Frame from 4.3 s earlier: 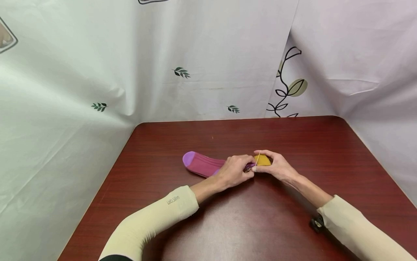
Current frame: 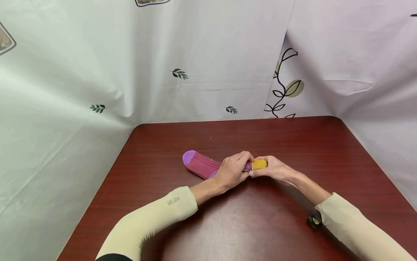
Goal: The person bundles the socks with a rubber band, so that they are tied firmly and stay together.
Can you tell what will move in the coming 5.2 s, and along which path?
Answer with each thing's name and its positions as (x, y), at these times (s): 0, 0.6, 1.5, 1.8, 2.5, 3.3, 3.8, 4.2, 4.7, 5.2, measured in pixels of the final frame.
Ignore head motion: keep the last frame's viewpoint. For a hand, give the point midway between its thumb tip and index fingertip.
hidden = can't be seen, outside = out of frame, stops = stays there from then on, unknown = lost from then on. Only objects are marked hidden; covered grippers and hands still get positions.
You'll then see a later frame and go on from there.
thin pale rubber band: (252, 169) (252, 169) (251, 169) (252, 169) (252, 169) (250, 171) (248, 172) (245, 171) (244, 172) (247, 167)
left hand: (251, 167) (247, 166) (245, 163) (246, 164) (242, 161) (241, 160) (241, 161) (240, 160) stops
right hand: (249, 173) (249, 174) (249, 171) (250, 169) (248, 175) (245, 185) (243, 186) (240, 190) (238, 187) (240, 172)

